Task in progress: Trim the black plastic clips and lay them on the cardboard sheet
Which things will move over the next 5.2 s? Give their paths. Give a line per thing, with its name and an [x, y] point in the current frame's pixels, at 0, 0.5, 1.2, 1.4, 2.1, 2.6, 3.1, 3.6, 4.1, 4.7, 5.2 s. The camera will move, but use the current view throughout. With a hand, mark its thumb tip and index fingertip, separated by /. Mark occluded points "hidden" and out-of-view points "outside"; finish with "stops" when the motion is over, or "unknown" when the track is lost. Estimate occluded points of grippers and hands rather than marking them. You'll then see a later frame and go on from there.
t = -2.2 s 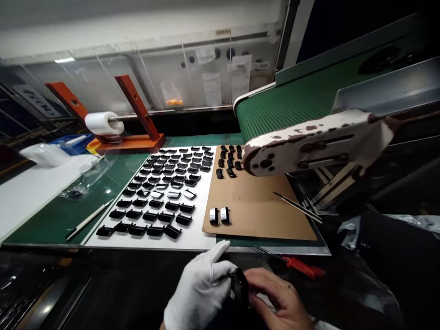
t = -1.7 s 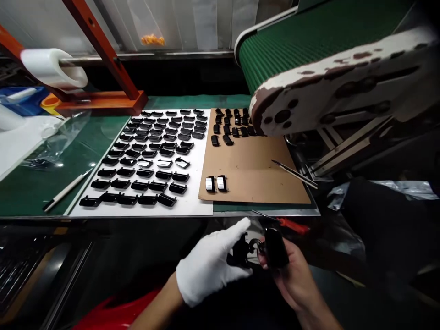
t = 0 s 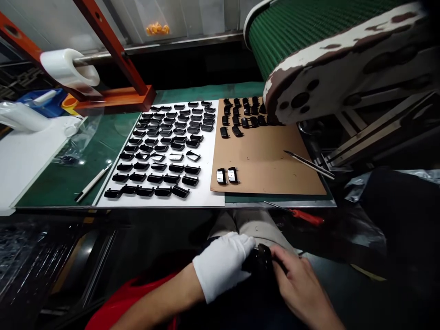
black plastic clip: [252, 264] [254, 182] [251, 177] stops
black plastic clip: [265, 263] [338, 241] [268, 235] [262, 243] hidden hidden [269, 240] [214, 227] [234, 234] [244, 247] [250, 244]
black plastic sprue: hidden [309, 241] [284, 242] [279, 246] hidden hidden hidden hidden hidden hidden hidden
pale-handled trimming knife: [309, 164] [309, 164] [309, 164] [309, 164] [309, 164] [309, 164] [309, 164] [296, 159] [304, 177] [330, 231] [331, 232]
left hand: [253, 270]/[254, 254] [259, 192]/[258, 181] [276, 261]/[288, 213] [267, 258]/[284, 233] [247, 280]/[255, 257] [268, 255]/[270, 253] [278, 262]/[284, 213] [236, 243]/[213, 198] [258, 258]/[234, 197] [266, 272]/[243, 207] [274, 266]/[247, 204]
right hand: [272, 257]/[266, 263] [329, 240]/[319, 235] [278, 232]/[273, 240] [271, 239]/[265, 242] [262, 275]/[254, 279] [275, 254]/[284, 267] [421, 222]/[430, 222] [294, 159]/[291, 159] [246, 303]/[266, 242] [243, 303]/[258, 237] [246, 290]/[268, 238]

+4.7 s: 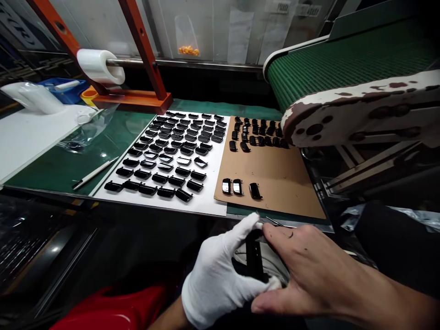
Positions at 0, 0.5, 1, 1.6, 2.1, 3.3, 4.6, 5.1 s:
black plastic clip: [254, 255] [259, 252] [257, 245] [260, 248] [258, 246] [255, 238] [256, 191] [290, 193]
pale-handled trimming knife: [337, 249] [339, 250] [335, 245] [339, 247] [337, 243] [326, 238] [325, 214] hidden
left hand: [274, 284]/[256, 214] [282, 278]/[258, 213] [281, 269]/[254, 211] [281, 274]/[259, 210] [279, 269]/[257, 210] [279, 260]/[254, 208] [264, 205]/[261, 174] [272, 206]/[274, 178]
right hand: [250, 313]/[264, 249] [257, 297]/[273, 251] [257, 284]/[272, 252] [255, 291]/[273, 246] [258, 288]/[272, 246] [258, 269]/[268, 243] [305, 214]/[313, 217] unknown

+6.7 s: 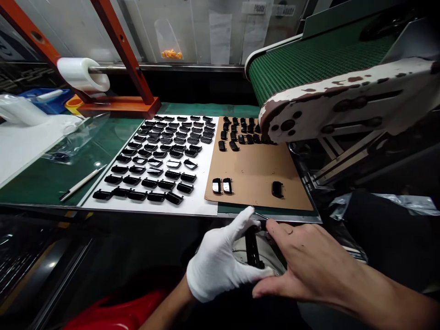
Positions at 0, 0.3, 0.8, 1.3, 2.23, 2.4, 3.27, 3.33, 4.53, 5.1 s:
black plastic clip: [252, 247] [256, 250] [259, 251] [258, 250] [257, 248] [258, 249] [254, 244] [254, 244] [253, 181] [261, 187]
pale-handled trimming knife: hidden hidden [333, 243] [331, 244] [331, 244] [333, 244] [326, 242] [326, 242] [266, 275] hidden
left hand: [269, 275]/[253, 205] [271, 278]/[257, 208] [279, 276]/[260, 213] [278, 272]/[260, 214] [275, 269]/[258, 210] [277, 269]/[259, 210] [273, 265]/[253, 210] [272, 265]/[253, 210] [257, 192]/[260, 171] [234, 197]/[236, 171]
right hand: [251, 295]/[270, 235] [252, 299]/[271, 243] [259, 286]/[275, 246] [259, 283]/[272, 246] [255, 280]/[273, 246] [256, 281]/[273, 246] [253, 275]/[269, 247] [253, 275]/[269, 246] [280, 268]/[253, 260] unknown

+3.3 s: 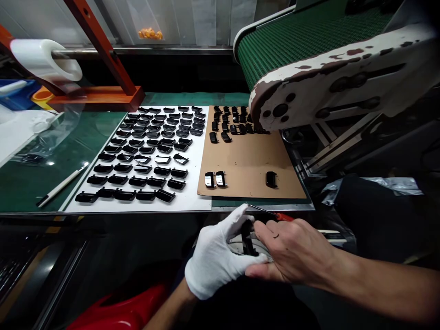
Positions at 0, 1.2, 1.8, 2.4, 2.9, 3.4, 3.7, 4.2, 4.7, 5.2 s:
black plastic clip: [247, 239] [245, 173] [254, 179] stops
black plastic clip: [221, 179] hidden [222, 179] [232, 180] [244, 219] [250, 233] [253, 237] [251, 232] [250, 230] [247, 229]
pale-handled trimming knife: [320, 233] [261, 266] hidden hidden [275, 236] [296, 235] [310, 234] [335, 232] [329, 227] [323, 226]
left hand: [267, 259]/[246, 204] [250, 185]/[252, 162] [228, 191]/[228, 164] [236, 195]/[234, 157] [253, 232]/[246, 190] [275, 262]/[248, 190] [277, 267]/[251, 193] [275, 253]/[248, 193] [273, 249]/[245, 194] [270, 247]/[243, 195]
right hand: [247, 272]/[263, 239] [274, 259]/[248, 253] unknown

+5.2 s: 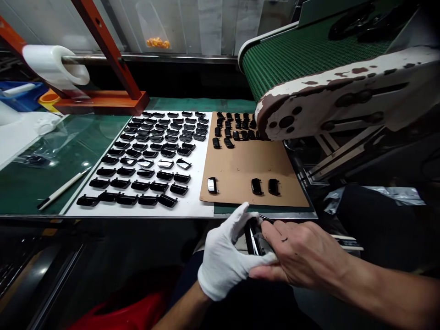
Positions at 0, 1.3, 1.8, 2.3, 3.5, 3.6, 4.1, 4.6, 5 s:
black plastic clip: [252, 238] [243, 186] stops
black plastic clip: [212, 185] hidden [213, 184] [219, 192] [247, 253] [247, 252] [247, 247] [244, 242] [245, 243]
pale-handled trimming knife: [330, 238] [283, 267] [290, 262] [298, 257] [331, 255] [330, 254] [322, 246] [319, 240] [321, 242]
left hand: [277, 258]/[247, 203] [246, 199]/[245, 168] [219, 195]/[220, 170] [227, 206]/[221, 170] [264, 285]/[241, 213] [263, 282]/[241, 213] [261, 271]/[240, 214] [257, 264]/[238, 209] [259, 266]/[241, 211]
right hand: [249, 274]/[269, 239] [285, 267]/[264, 251] unknown

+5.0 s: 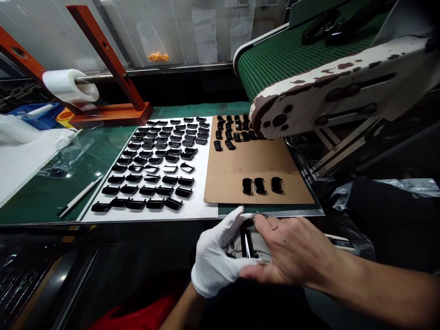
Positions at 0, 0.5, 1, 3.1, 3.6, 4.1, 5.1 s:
black plastic clip: [247, 239] [246, 238] [243, 236] [213, 226] [173, 272] [155, 289] [183, 224]
pale-handled trimming knife: [324, 237] [323, 237] [318, 235] [280, 177] stops
red-handled pointed tool: [291, 223] [291, 223] [291, 223] [291, 223] [268, 263] [231, 329] hidden
left hand: [262, 262]/[241, 209] [260, 260]/[240, 210] [257, 255]/[238, 209] [224, 232]/[211, 201] [183, 273]/[167, 249] [164, 288]/[145, 274] [195, 228]/[180, 199]

